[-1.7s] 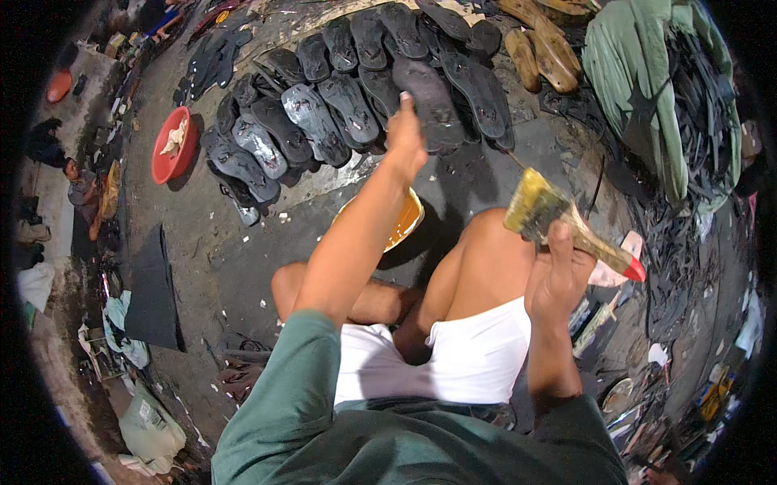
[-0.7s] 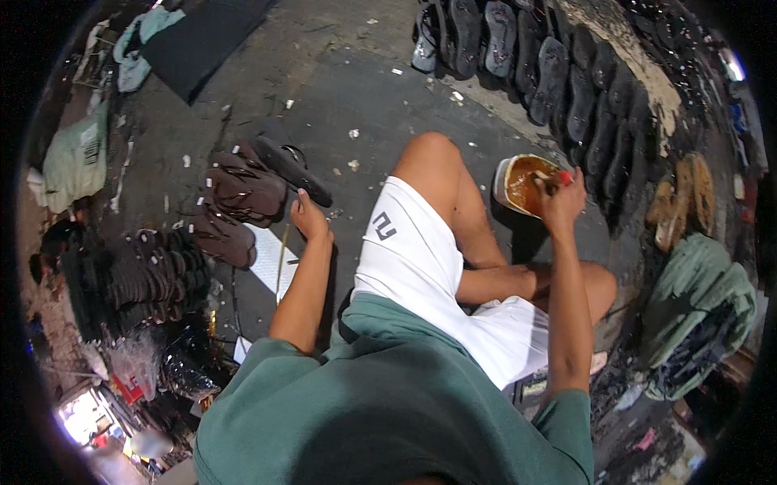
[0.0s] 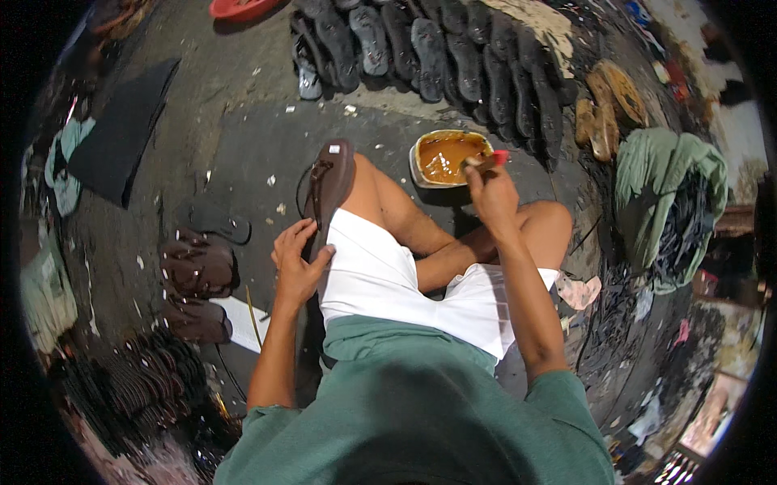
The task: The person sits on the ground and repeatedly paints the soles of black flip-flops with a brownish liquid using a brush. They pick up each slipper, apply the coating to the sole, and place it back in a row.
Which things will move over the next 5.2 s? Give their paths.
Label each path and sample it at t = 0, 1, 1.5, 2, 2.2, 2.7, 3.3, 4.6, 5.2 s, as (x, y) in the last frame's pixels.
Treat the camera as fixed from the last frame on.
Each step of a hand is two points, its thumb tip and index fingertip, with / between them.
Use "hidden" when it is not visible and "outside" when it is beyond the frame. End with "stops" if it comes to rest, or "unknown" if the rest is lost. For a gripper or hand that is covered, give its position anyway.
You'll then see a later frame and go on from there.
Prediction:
wooden paintbrush with red tip: (483, 164) (553, 168) (613, 154) (560, 224) (633, 188) (505, 271) (540, 255) (531, 288) (609, 83)
brown flip-flop with black sole: (328, 200) (436, 198) (438, 197) (429, 165) (427, 169) (416, 141) (447, 134) (473, 129) (477, 191)
left hand: (323, 247)/(311, 226) (424, 181)/(448, 169) (422, 189)/(445, 166) (394, 165)/(443, 163) (393, 170)/(438, 166) (390, 135)/(444, 135) (411, 116)/(473, 121) (461, 102)/(507, 111) (460, 164)/(493, 145)
right hand: (471, 169)/(481, 168) (512, 170)/(517, 145) (568, 137)/(565, 122) (522, 205)/(532, 194) (599, 162)/(603, 150) (467, 283)/(473, 271) (499, 244)/(511, 223) (492, 285)/(500, 250) (574, 92)/(574, 68)

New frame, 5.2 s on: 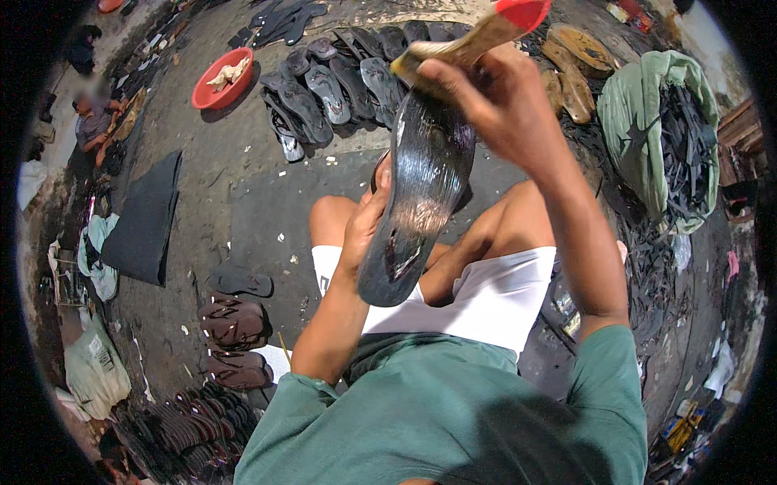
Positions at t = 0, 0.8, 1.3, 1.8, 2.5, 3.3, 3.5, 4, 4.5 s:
wooden paintbrush with red tip: (467, 46) (448, 197) (532, 161) (512, 162) (444, 157) (453, 168) (447, 170) (474, 137) (503, 104)
brown flip-flop with black sole: (419, 194) (417, 131) (457, 88) (418, 86) stops
brown flip-flop with black sole: (240, 283) (240, 283) (240, 283) (240, 283) (248, 279) (355, 236) (325, 235) (327, 245) (401, 199)
left hand: (378, 176)/(409, 150) (395, 116)/(416, 105) (448, 77)/(456, 83) (305, 145)/(302, 145) (253, 268)/(242, 279) (348, 271)/(339, 257) (335, 270)/(325, 257) (318, 235)/(322, 219) (362, 188)/(397, 171)
right hand: (433, 74)/(433, 54) (442, 192)/(437, 164) (514, 154)/(512, 152) (498, 156)/(497, 158) (434, 167)/(447, 150) (441, 179)/(449, 175) (440, 186)/(453, 182) (459, 134)/(451, 137) (475, 99)/(466, 98)

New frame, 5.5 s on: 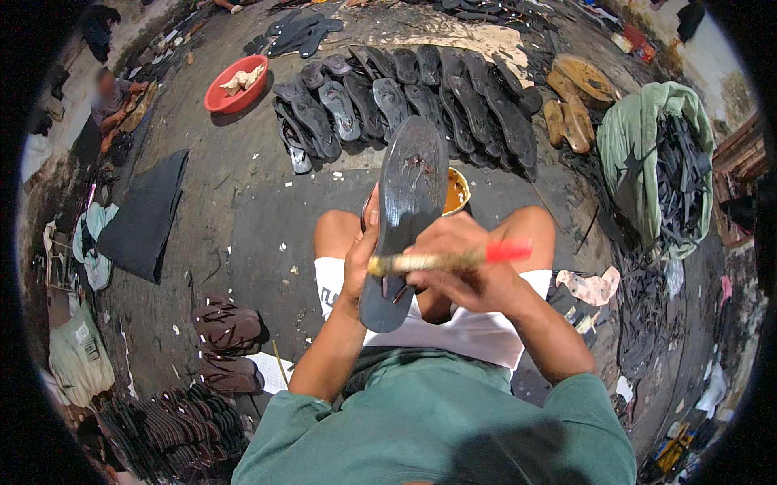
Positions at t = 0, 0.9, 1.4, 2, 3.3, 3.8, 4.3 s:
wooden paintbrush with red tip: (447, 259) (513, 174) (427, 294) (474, 219) (478, 140) (434, 203) (405, 323)
brown flip-flop with black sole: (404, 222) (401, 218) (368, 201) (398, 194) (380, 204) (383, 188) (353, 174)
left hand: (374, 214)/(388, 187) (358, 231)/(387, 209) (335, 202)/(366, 186) (361, 172)/(399, 156) (354, 205)/(379, 183) (356, 173)/(386, 151) (327, 158)/(344, 140)
right hand: (416, 272)/(412, 252) (474, 175)/(475, 167) (401, 297)/(391, 283) (437, 230)/(432, 191) (449, 156)/(439, 130) (412, 230)/(401, 199) (394, 320)/(377, 296)

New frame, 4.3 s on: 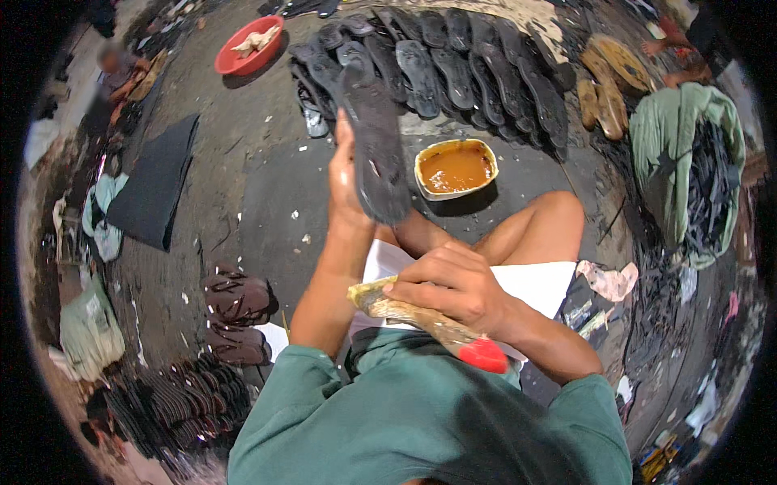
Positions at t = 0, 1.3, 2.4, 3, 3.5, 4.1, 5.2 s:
wooden paintbrush with red tip: (425, 320) (502, 141) (484, 174) (535, 125) (518, 169) (556, 108) (559, 114)
brown flip-flop with black sole: (375, 145) (471, 76) stops
brown flip-flop with black sole: (239, 289) (239, 289) (341, 236) (423, 184) (439, 202) (453, 215) (410, 193)
left hand: (346, 124)/(366, 105) (241, 243)/(240, 246) (341, 231)/(336, 214) (388, 181)/(409, 153) (411, 182)/(435, 155) (427, 194)/(451, 167) (355, 193)/(392, 178)
right hand: (412, 314)/(397, 289) (487, 143)/(490, 140) (472, 183)/(484, 179) (510, 117)/(494, 115) (473, 189)/(475, 168) (503, 122)/(508, 105) (512, 107)/(503, 77)

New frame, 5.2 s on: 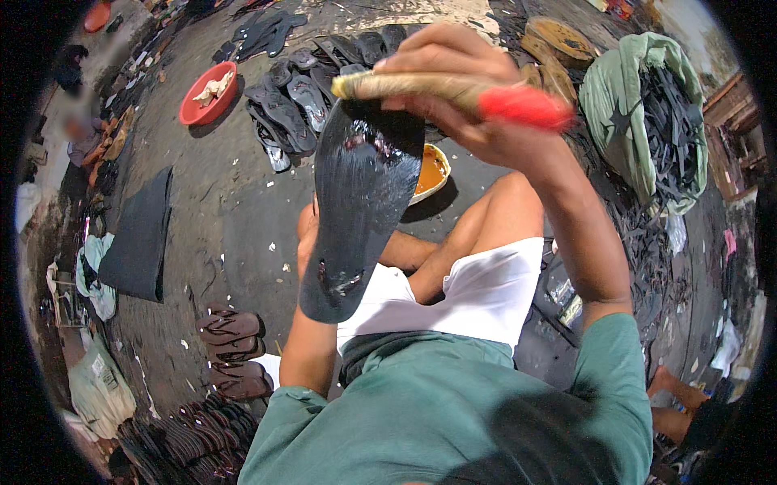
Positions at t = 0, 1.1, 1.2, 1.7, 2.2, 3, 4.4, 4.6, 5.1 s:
wooden paintbrush with red tip: (449, 93) (395, 246) (374, 326) (409, 232) (436, 139) (423, 280) (424, 160) (414, 138) (436, 170)
brown flip-flop with black sole: (362, 204) (369, 175) (361, 176) (371, 176) (352, 219) (315, 166) hidden hidden hidden
left hand: (309, 210)/(340, 192) (336, 164)/(369, 142) (331, 167)/(362, 150) (338, 168)/(347, 137) (319, 214)/(347, 181) (293, 160)/(314, 141) (233, 292)/(232, 299) (244, 317)/(236, 329) (236, 308)/(231, 303)
right hand: (407, 101)/(388, 78) (382, 250)/(360, 223) (374, 315)/(350, 296) (379, 256)/(367, 230) (420, 136)/(390, 104) (401, 275)/(391, 259) (422, 156)/(427, 134) (401, 150)/(404, 140) (425, 188)/(440, 182)

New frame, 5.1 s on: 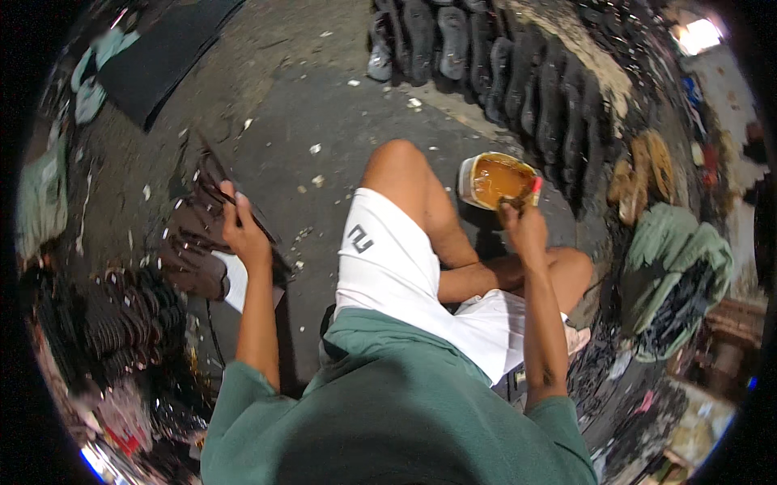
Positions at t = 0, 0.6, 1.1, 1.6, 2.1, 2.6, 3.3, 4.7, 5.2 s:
wooden paintbrush with red tip: (527, 198) (555, 206) (639, 240) (649, 219) (608, 267) (639, 250) (627, 310) (523, 317) (491, 367)
brown flip-flop with black sole: (240, 206) (385, 189) (532, 244) (525, 253) (520, 221) (499, 197) (553, 216) (526, 194) (522, 198)
left hand: (243, 198)/(236, 186) (368, 175)/(377, 159) (517, 228)/(528, 200) (506, 237)/(522, 214) (492, 194)/(526, 201) (454, 167)/(493, 181) (512, 188)/(558, 213) (506, 156)/(545, 170) (504, 153)/(545, 170)
right hand: (508, 205)/(520, 208) (545, 201)/(531, 199) (627, 222)/(620, 209) (629, 207)/(629, 195) (594, 254)/(590, 238) (611, 250)/(619, 232) (606, 299)/(601, 277) (511, 302)/(535, 280) (482, 338)/(492, 324)

